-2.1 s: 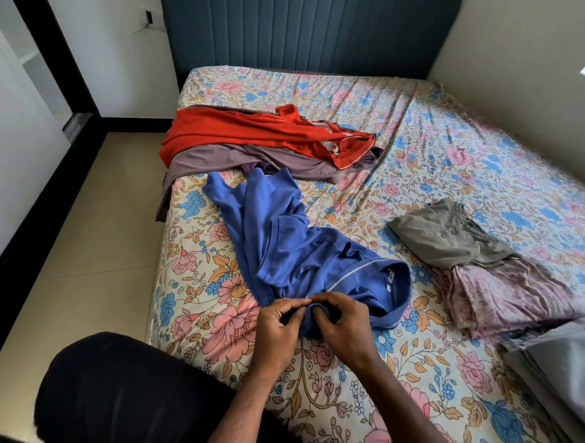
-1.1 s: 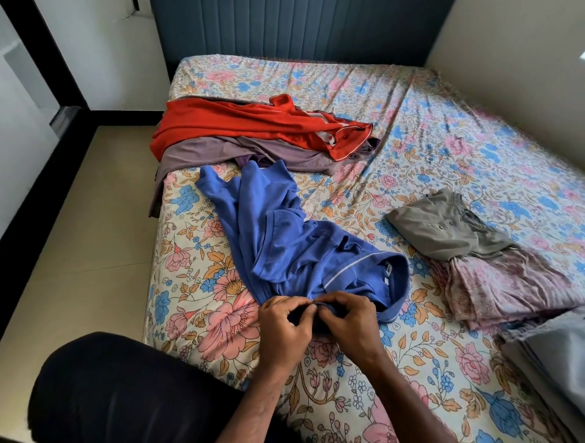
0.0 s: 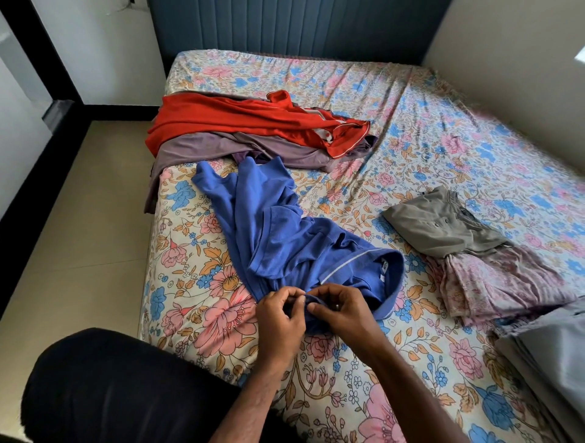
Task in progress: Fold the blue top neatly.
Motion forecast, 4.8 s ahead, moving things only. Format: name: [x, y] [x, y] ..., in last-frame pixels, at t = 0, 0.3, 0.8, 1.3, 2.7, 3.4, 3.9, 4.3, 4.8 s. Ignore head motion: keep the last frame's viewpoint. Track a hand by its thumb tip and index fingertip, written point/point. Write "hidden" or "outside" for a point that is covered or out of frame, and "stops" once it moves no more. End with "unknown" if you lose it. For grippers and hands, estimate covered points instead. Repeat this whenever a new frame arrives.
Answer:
left hand: [303, 297]/[306, 295] [303, 302]/[308, 302] [314, 304]/[310, 298] [310, 301]/[305, 295] [333, 320]/[329, 303] [329, 301]/[325, 303] [331, 307]/[327, 280] [339, 301]/[336, 296] [331, 290]/[332, 289]
right hand: [308, 305]/[306, 298] [305, 305]/[309, 305] [315, 300]/[316, 303] [317, 305]/[322, 290] [357, 293]/[348, 293] [350, 316]/[347, 314] [353, 320]/[351, 319] [354, 311]/[350, 308] [348, 308]/[346, 303]

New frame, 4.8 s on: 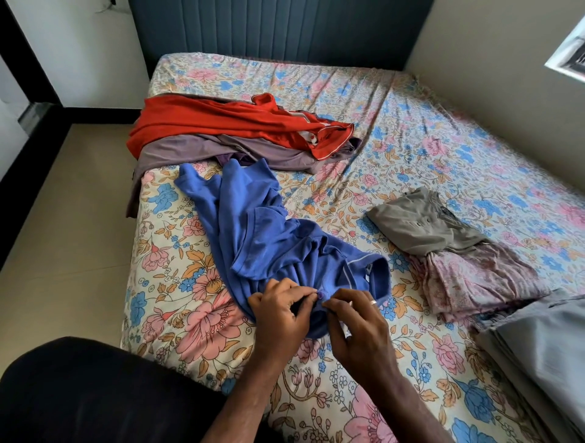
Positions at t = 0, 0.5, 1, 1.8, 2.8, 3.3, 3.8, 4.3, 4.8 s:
left hand: [314, 290]/[316, 289] [317, 294]/[319, 301] [325, 315]/[322, 290] [312, 298]/[314, 304] [298, 296]/[302, 293] [304, 300]/[300, 290] [300, 288]/[304, 277] [336, 264]/[332, 274] [305, 221]/[311, 227]
right hand: [332, 307]/[329, 303] [326, 308]/[325, 298] [326, 305]/[325, 301] [320, 306]/[320, 299] [311, 305]/[321, 298] [312, 294]/[320, 294] [378, 275]/[379, 275] [381, 264]/[376, 262] [388, 236]/[378, 238]

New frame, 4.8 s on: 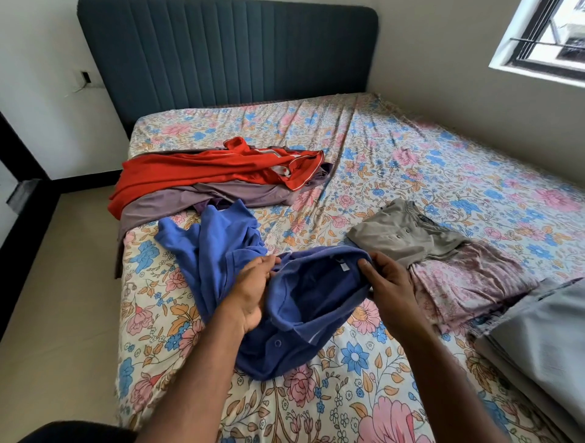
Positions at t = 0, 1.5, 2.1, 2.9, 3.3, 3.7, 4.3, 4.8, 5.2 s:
blue polo shirt: [256, 288] [242, 285] [159, 187] [163, 136] [147, 162] [149, 174] [137, 98] outside [209, 125]
left hand: [278, 257]/[285, 262] [245, 266]/[257, 251] [38, 135]/[28, 103] outside outside outside outside unknown
right hand: [360, 258]/[351, 262] [288, 266]/[287, 226] [180, 134]/[182, 135] [247, 63]/[255, 47] [210, 94]/[199, 72] [254, 93]/[246, 76] outside unknown

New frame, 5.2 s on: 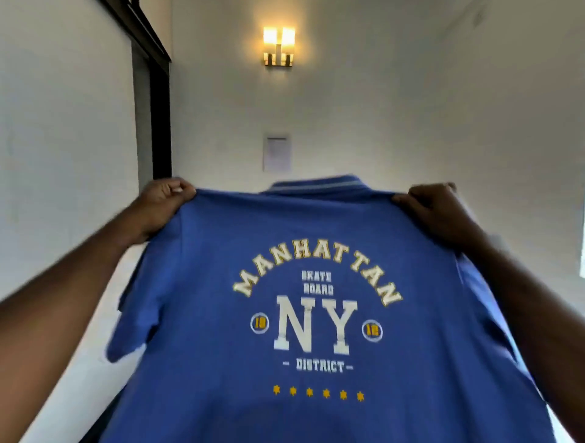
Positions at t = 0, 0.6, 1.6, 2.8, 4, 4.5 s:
blue polo shirt: [315, 343] [311, 442] outside outside outside outside
left hand: [192, 191]/[200, 201] [235, 356]/[239, 356] [259, 375]/[255, 368] [199, 383]/[190, 385] outside outside
right hand: [398, 191]/[427, 212] [365, 365]/[369, 366] [368, 372]/[375, 372] [411, 381]/[425, 385] outside outside

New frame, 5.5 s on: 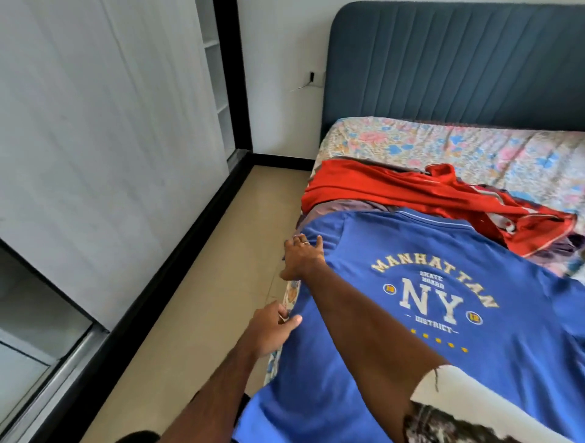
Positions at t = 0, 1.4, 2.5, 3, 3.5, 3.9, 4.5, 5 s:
blue polo shirt: [425, 343] [464, 375] outside [459, 394] [445, 345] [439, 339] [453, 350] [462, 361]
left hand: [297, 317]/[284, 322] [391, 416]/[386, 384] outside [378, 347]/[378, 311] [414, 299]/[390, 256] [399, 251]/[385, 224] [436, 274]/[426, 241] [494, 301]/[483, 274]
right hand: [287, 271]/[291, 242] [450, 280]/[440, 259] [406, 417]/[405, 378] [444, 294]/[445, 289] [425, 238]/[437, 237] [446, 253]/[465, 245] [574, 287]/[584, 288] outside

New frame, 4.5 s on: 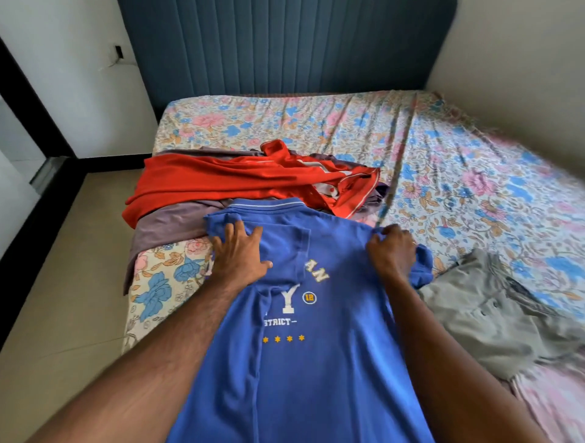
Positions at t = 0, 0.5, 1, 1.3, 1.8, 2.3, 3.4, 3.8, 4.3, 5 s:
blue polo shirt: [302, 333] [310, 340] [294, 341] [269, 332] [269, 361] [278, 387] [269, 437] outside outside [264, 408]
left hand: [272, 264]/[257, 231] [321, 274]/[311, 250] [277, 230]/[287, 248] [236, 229]/[264, 253] [249, 270]/[238, 267] [296, 350]/[280, 355] outside outside outside outside
right hand: [377, 238]/[385, 235] [411, 250]/[417, 253] [334, 216]/[331, 191] [240, 252]/[247, 248] [292, 359]/[287, 348] [314, 424]/[307, 399] outside outside outside outside

